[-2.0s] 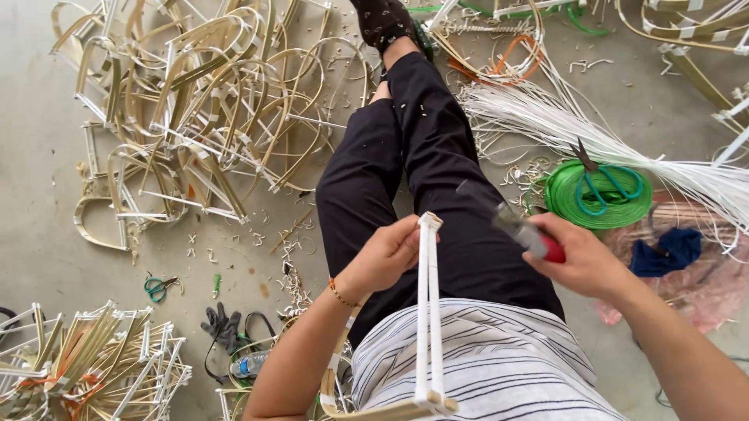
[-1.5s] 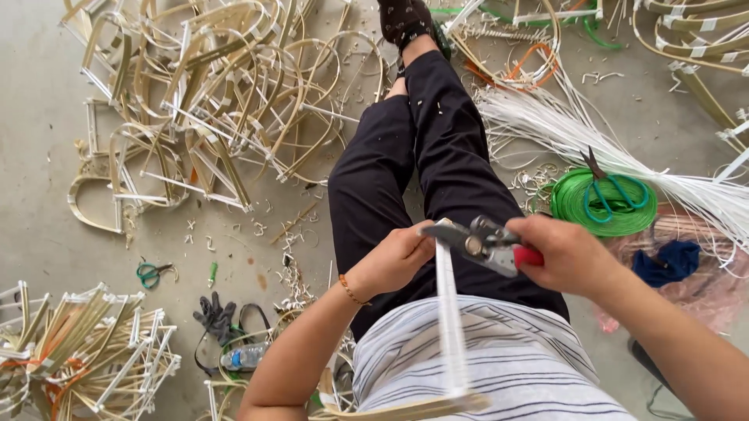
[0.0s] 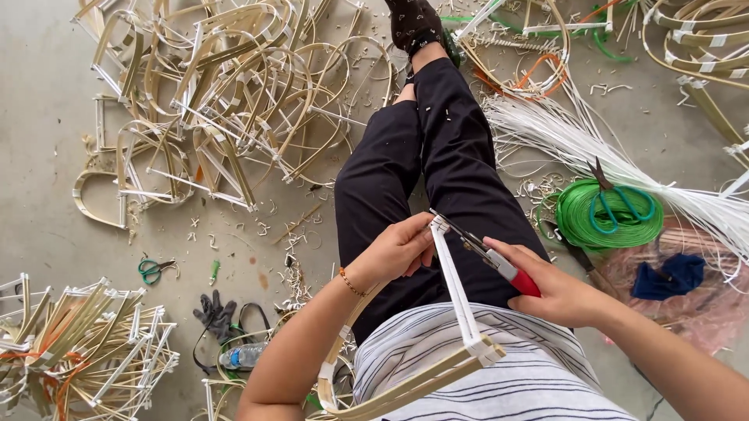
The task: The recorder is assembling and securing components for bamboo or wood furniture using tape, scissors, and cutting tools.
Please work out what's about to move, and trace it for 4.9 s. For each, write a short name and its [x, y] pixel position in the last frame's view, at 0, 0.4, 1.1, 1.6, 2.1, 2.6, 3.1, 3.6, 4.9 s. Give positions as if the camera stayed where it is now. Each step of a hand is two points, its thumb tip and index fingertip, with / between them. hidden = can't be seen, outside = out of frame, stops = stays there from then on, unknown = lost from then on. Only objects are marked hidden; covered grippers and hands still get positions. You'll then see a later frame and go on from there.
red-handled pruning shears: [491, 257] [490, 257] [499, 219] [473, 182] [497, 223] [613, 198] [611, 209] [615, 188] hidden
D-shaped bamboo frame with white crossbar: [410, 333] [411, 328] [392, 306] [398, 275] [383, 297] [399, 221] [222, 115] hidden hidden
left hand: [434, 229]/[447, 230] [436, 231]/[445, 237] [418, 218]/[431, 215] [322, 231]/[360, 226] [416, 223]/[421, 238] [364, 168]/[373, 146] [199, 152]/[219, 153] [400, 214]/[371, 183] [441, 261]/[424, 224]
right hand: [512, 308]/[482, 237] [508, 301]/[483, 251] [496, 262]/[489, 231] [458, 237]/[453, 203] [504, 279]/[489, 227] [604, 227]/[641, 205] [590, 236]/[649, 208] [639, 253]/[681, 239] [639, 227]/[649, 212]

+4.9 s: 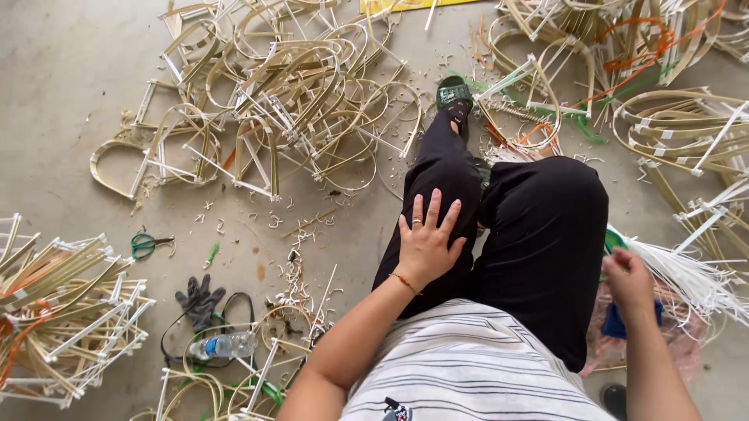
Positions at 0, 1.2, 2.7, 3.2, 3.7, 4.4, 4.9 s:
D-shaped bamboo frame with white crossbar: [520, 101] [518, 102] [438, 101] [436, 140] [448, 174] [500, 221] [309, 91]
left hand: [461, 240]/[455, 202] [464, 169]/[459, 153] [344, 95]/[364, 126] [383, 116]/[396, 99] [372, 103]/[374, 86] [498, 193]/[507, 122] [294, 62]/[290, 55]
right hand: [607, 259]/[614, 251] [502, 154]/[504, 154] [501, 132]/[490, 118] [505, 175]/[515, 144] [490, 215]/[493, 185] [515, 187]/[503, 180] [537, 119]/[537, 101]

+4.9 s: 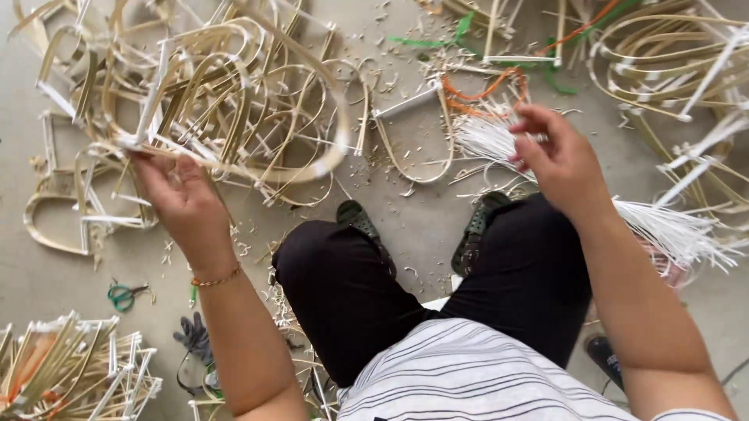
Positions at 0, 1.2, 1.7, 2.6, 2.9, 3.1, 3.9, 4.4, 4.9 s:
D-shaped bamboo frame with white crossbar: [228, 105] [192, 97] stops
D-shaped bamboo frame with white crossbar: [415, 131] [441, 93] [535, 245] [507, 157] [391, 145] [383, 149] [434, 125] [444, 128] [436, 126]
dark blue cloth: [614, 280] [614, 280] [614, 280] [614, 280] [614, 280] [615, 267] [649, 163] [427, 164] [425, 201]
left hand: [181, 161]/[172, 140] [401, 167]/[400, 147] [399, 230]/[385, 204] [429, 182]/[426, 148] [393, 210]/[401, 192] [397, 218]/[405, 204] [397, 202]/[415, 196] [400, 228]/[413, 199] [403, 218]/[416, 202]
right hand: [520, 144]/[519, 113] [560, 154]/[521, 184] [537, 233]/[547, 207] [577, 219]/[590, 194] [623, 284]/[629, 280] [612, 276]/[630, 281] [679, 143]/[656, 142] [421, 153]/[425, 156] [421, 170]/[423, 163]

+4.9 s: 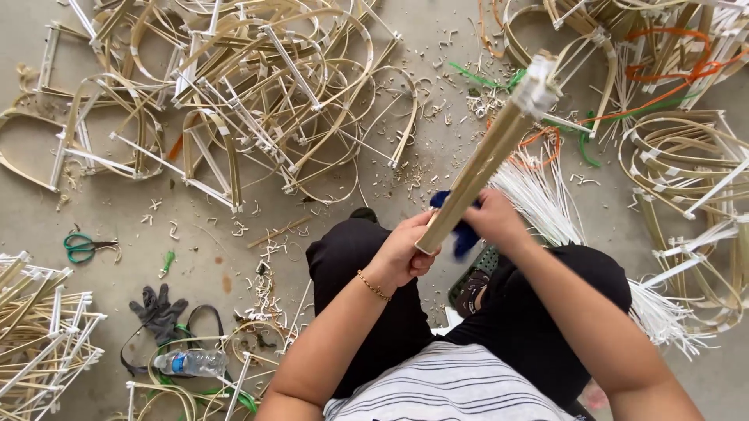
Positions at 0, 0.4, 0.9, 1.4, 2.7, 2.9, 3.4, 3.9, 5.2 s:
D-shaped bamboo frame with white crossbar: [489, 152] [492, 163] [495, 170] [464, 136] [469, 142] [487, 164] [471, 166] [461, 239] [438, 195]
dark blue cloth: [456, 220] [474, 219] [528, 143] [473, 195] [451, 200] [448, 209] [450, 234] [452, 195] [466, 207]
left hand: [437, 230]/[450, 218] [436, 235]/[448, 225] [434, 240]/[446, 232] [439, 231]/[445, 214] [441, 229]/[450, 217] [435, 233]/[442, 209] [435, 229]/[445, 207] [432, 233]/[445, 208] [421, 235]/[435, 235]
right hand: [459, 189]/[461, 183] [466, 186]/[466, 180] [510, 126]/[507, 124] [466, 179]/[465, 182] [451, 190]/[446, 186] [441, 189]/[441, 187] [437, 204]/[435, 199] [450, 184]/[465, 187] [443, 181]/[444, 186]

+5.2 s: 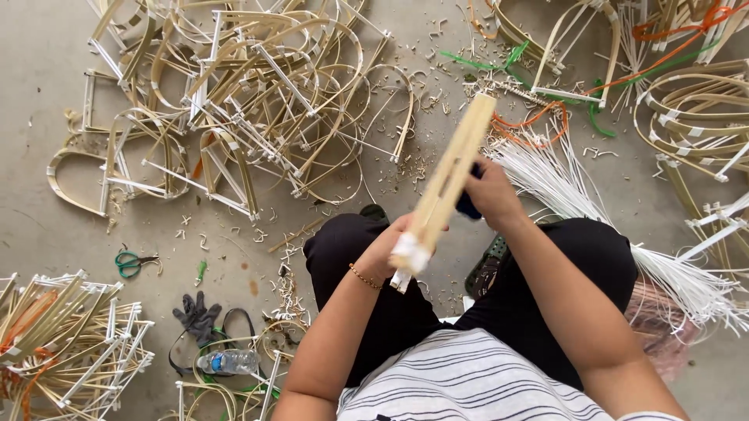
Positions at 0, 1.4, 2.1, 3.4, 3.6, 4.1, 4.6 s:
D-shaped bamboo frame with white crossbar: [442, 187] [357, 147] [482, 219] [451, 167] [441, 167] [407, 180] [509, 200]
dark blue cloth: [469, 196] [456, 235] [511, 187] [433, 154] [433, 198] [527, 194] [539, 247]
left hand: [428, 227]/[442, 227] [377, 180]/[386, 177] [433, 239]/[446, 219] [431, 217]/[439, 197] [427, 214]/[436, 199] [427, 207]/[437, 181] [448, 211]/[430, 166]
right hand: [447, 174]/[450, 178] [445, 218]/[435, 224] [512, 174]/[516, 170] [446, 147]/[449, 155] [445, 154]/[455, 148] [541, 184]/[539, 156] [555, 225]/[545, 209]

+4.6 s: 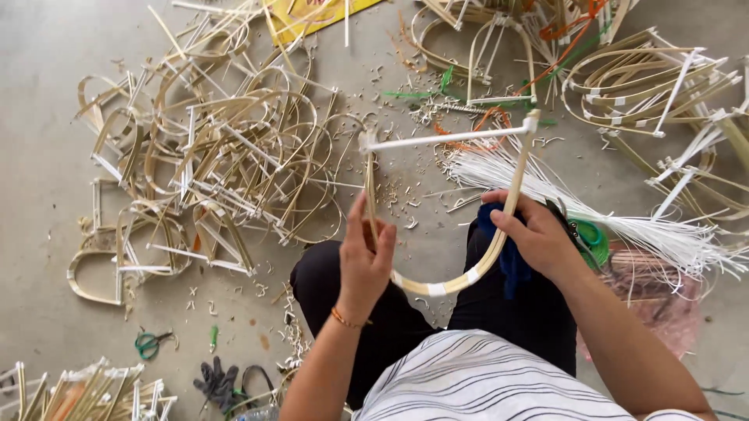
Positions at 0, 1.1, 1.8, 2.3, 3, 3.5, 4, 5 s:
red-handled pruning shears: hidden hidden [585, 225] [578, 215] [573, 228] [516, 291] [504, 287] [502, 274]
D-shaped bamboo frame with white crossbar: [445, 205] [418, 255] [453, 250] [431, 267] [425, 324] [420, 380] [422, 384] [406, 358]
dark blue cloth: [506, 240] [515, 273] [613, 269] stops
left hand: [390, 228]/[365, 194] [345, 204]/[345, 185] [409, 238]/[407, 196] [473, 239]/[482, 213] [464, 229]/[475, 235] [449, 276]/[461, 265] [448, 281]/[456, 270] [446, 267]/[460, 260]
right hand: [494, 216]/[485, 204] [510, 311]/[498, 262] [491, 260]/[504, 214] [556, 213]/[559, 204] [564, 270]/[561, 258] [537, 341]/[505, 268] [528, 343]/[494, 270] [517, 315]/[504, 269]

